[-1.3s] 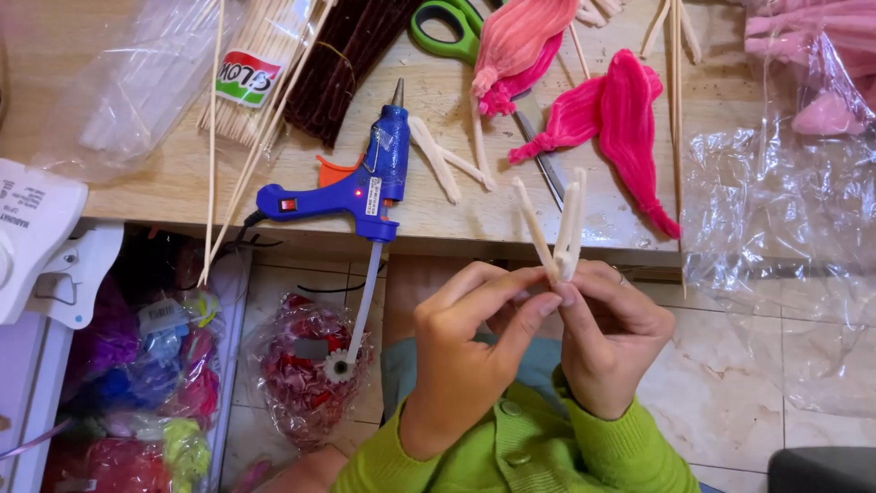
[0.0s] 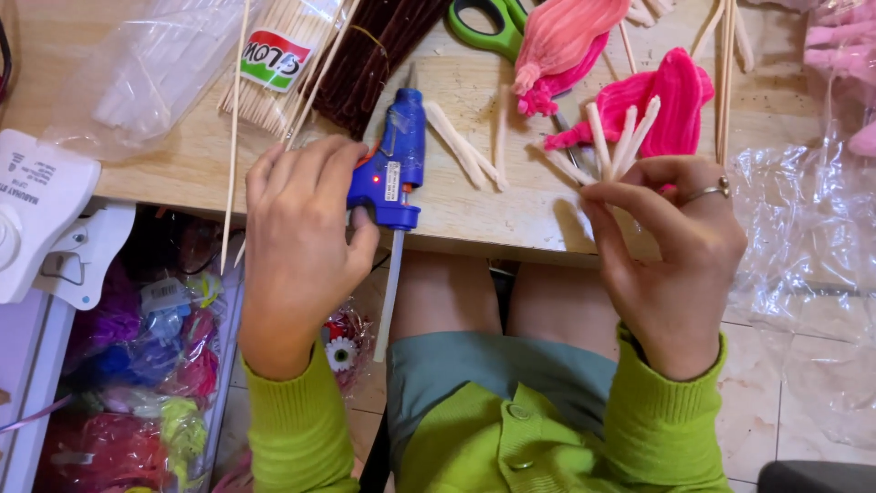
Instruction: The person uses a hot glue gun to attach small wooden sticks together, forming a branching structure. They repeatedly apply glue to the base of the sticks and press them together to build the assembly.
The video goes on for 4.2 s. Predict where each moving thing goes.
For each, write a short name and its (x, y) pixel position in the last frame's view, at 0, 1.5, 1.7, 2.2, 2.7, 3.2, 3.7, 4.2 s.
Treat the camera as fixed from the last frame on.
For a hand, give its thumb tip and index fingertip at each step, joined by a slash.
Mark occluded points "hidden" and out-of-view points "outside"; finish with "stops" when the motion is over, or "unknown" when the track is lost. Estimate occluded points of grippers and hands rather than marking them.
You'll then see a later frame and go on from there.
blue hot glue gun: (389, 171) (409, 263) (412, 259) (389, 214) (356, 213) (398, 163) stops
branching cream pipe cleaner piece: (456, 144) (545, 108) (548, 108) (556, 105) (482, 127) (514, 184) (535, 198) (555, 216)
left hand: (356, 216)/(369, 151) (449, 298)/(398, 270) (452, 288)/(398, 271) (418, 225)/(370, 224) (374, 218)/(343, 192) (366, 215)/(374, 148) (413, 259)/(421, 236) (513, 279)/(525, 265)
right hand: (594, 189)/(590, 189) (511, 141)/(515, 150) (511, 141)/(514, 153) (523, 131)/(523, 141) (466, 163)/(470, 158) (501, 225)/(502, 218) (520, 234)/(524, 224) (539, 255)/(537, 239)

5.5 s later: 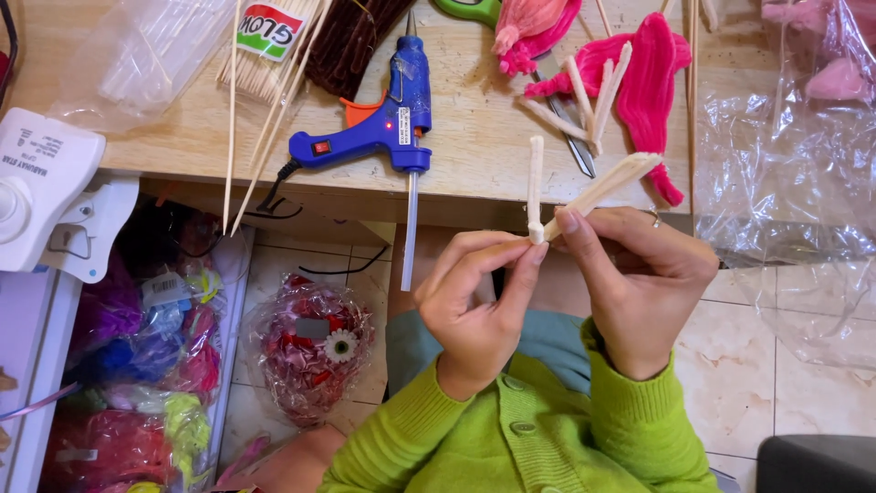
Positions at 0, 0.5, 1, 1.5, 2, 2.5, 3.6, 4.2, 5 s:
branching cream pipe cleaner piece: (602, 188) (596, 190) (587, 197) (585, 202) (571, 216) (577, 229) (570, 247) (525, 207) (599, 255)
V-shaped cream pipe cleaner piece: (535, 205) (544, 203) (525, 233) (521, 220) (514, 217) hidden hidden hidden hidden
left hand: (539, 246)/(529, 245) (530, 239)/(526, 236) (532, 241)/(530, 235) (528, 240)/(527, 236) (525, 238)/(526, 240) (527, 252)/(532, 249) (544, 276)/(549, 250) (511, 236)/(516, 235) (548, 272)/(556, 258)
right hand: (563, 208)/(568, 222) (558, 212)/(560, 228) (559, 219)/(558, 234) (559, 223)/(555, 237) (532, 255)/(553, 229) (540, 258)/(554, 239) (534, 271)/(540, 270) (549, 250)/(552, 239) (542, 277)/(535, 259)

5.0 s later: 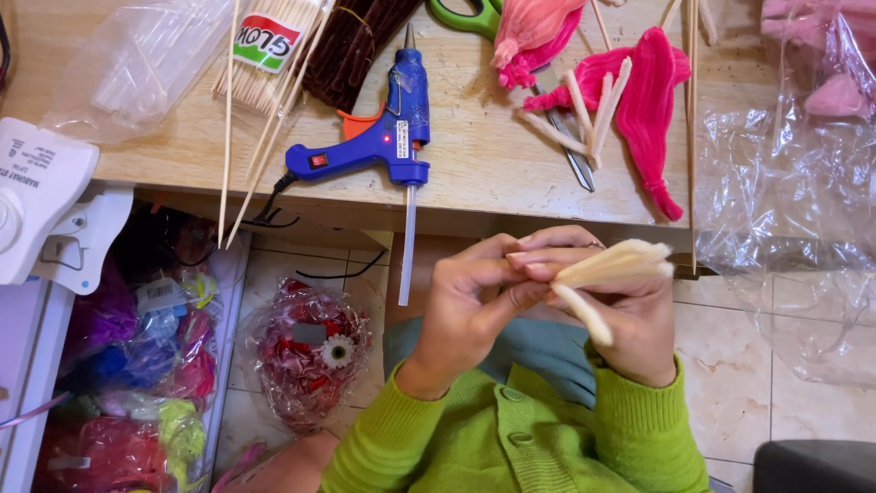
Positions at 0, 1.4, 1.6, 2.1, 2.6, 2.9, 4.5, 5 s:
branching cream pipe cleaner piece: (600, 271) (566, 303) (577, 290) (568, 304) (547, 414) hidden (557, 234) (566, 232)
left hand: (548, 288)/(556, 273) (580, 316)/(537, 251) (569, 295)/(548, 264) (557, 303)/(522, 282) (537, 318)/(609, 316) (614, 303)/(622, 342) unknown
right hand: (542, 293)/(535, 275) (555, 316)/(538, 299) (554, 293)/(547, 300) (555, 311)/(547, 304) (561, 334)/(561, 332) (557, 319)/(553, 318) (526, 260)/(530, 255) (539, 256)/(528, 252)

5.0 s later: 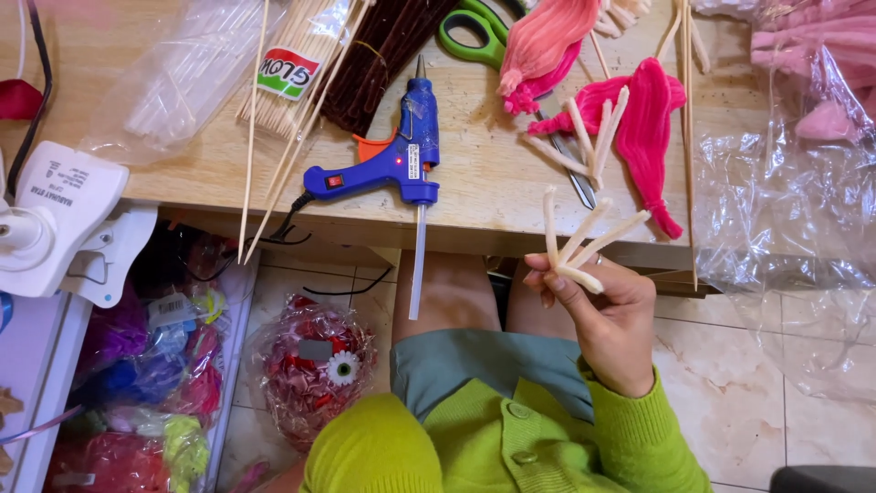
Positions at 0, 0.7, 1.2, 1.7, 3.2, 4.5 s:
blue hot glue gun: (401, 157) (401, 157) (407, 148) (436, 208) (487, 321) (484, 309)
branching cream pipe cleaner piece: (572, 249) (584, 229) (603, 155) (623, 183) (574, 200) (531, 184)
right hand: (546, 272)/(536, 268) (570, 262)/(572, 255) (600, 211)/(591, 199) (604, 212)/(608, 203) (571, 218)/(567, 203) (568, 220)/(578, 206)

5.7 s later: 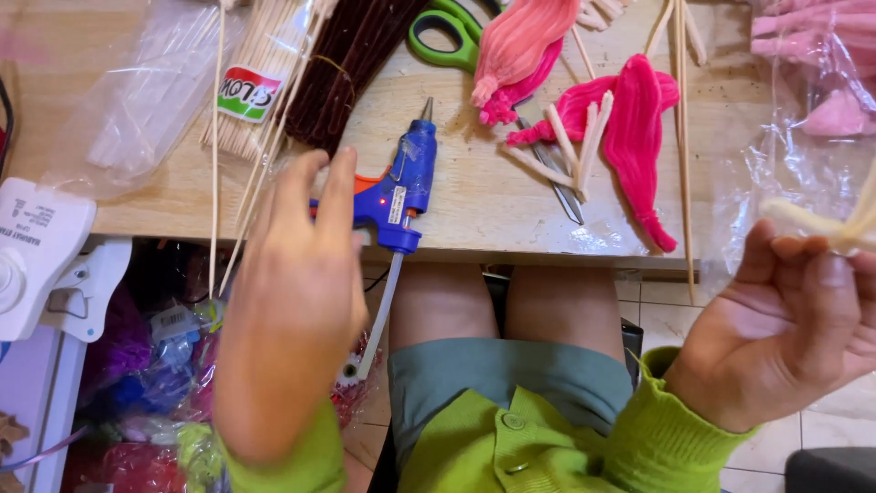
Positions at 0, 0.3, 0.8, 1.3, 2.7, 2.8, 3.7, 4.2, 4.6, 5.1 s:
branching cream pipe cleaner piece: (842, 222) outside outside (799, 146) (621, 246) (630, 219) (620, 233) (617, 224) (609, 220) (624, 215)
wooden skewer: (684, 151) (684, 151) (716, 155) (567, 279) (453, 275) (438, 323) (574, 317) (566, 309) (561, 311) (566, 317)
left hand: (337, 241)/(366, 158) (662, 289)/(690, 259) (743, 273)/(741, 268) (546, 417)/(541, 406) (459, 278)/(481, 257) (475, 340)/(500, 319) (556, 335)/(561, 351) (553, 325)/(559, 343) (551, 324)/(555, 343) (555, 329)/(559, 351)
right hand: (828, 260)/(847, 256) (857, 263)/outside outside (770, 208)/(793, 199) (622, 280)/(622, 273) (625, 260)/(633, 240) (614, 266)/(632, 257) (610, 269)/(623, 258) (601, 271)/(617, 264) (632, 267)/(647, 223)

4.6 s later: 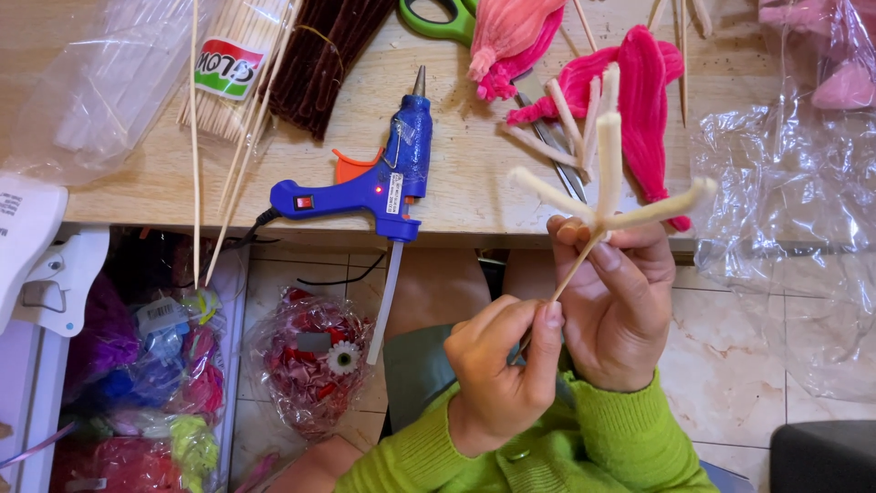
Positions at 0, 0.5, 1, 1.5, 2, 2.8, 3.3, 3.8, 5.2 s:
branching cream pipe cleaner piece: (608, 199) (623, 192) (634, 205) (628, 213) (621, 210) (608, 198) (611, 200) (624, 211) (580, 193)
wooden skewer: (558, 293) (565, 299) (566, 304) (568, 305) (567, 298) (565, 289) (566, 288) (578, 292) hidden
left hand: (549, 307)/(553, 326) (553, 312)/(557, 334) (555, 314)/(555, 344) (557, 316)/(561, 340) (557, 311)/(561, 335) (556, 300)/(561, 324) (555, 300)/(568, 312) (569, 304)/(575, 315) (503, 297)/(493, 281)
right hand: (599, 252)/(616, 244) (632, 246)/(647, 200) (618, 254)/(596, 248) (612, 264)/(594, 256) (605, 260)/(589, 250) (582, 256)/(597, 241) (588, 266)/(603, 239) (596, 267)/(610, 247) (581, 230)/(589, 218)

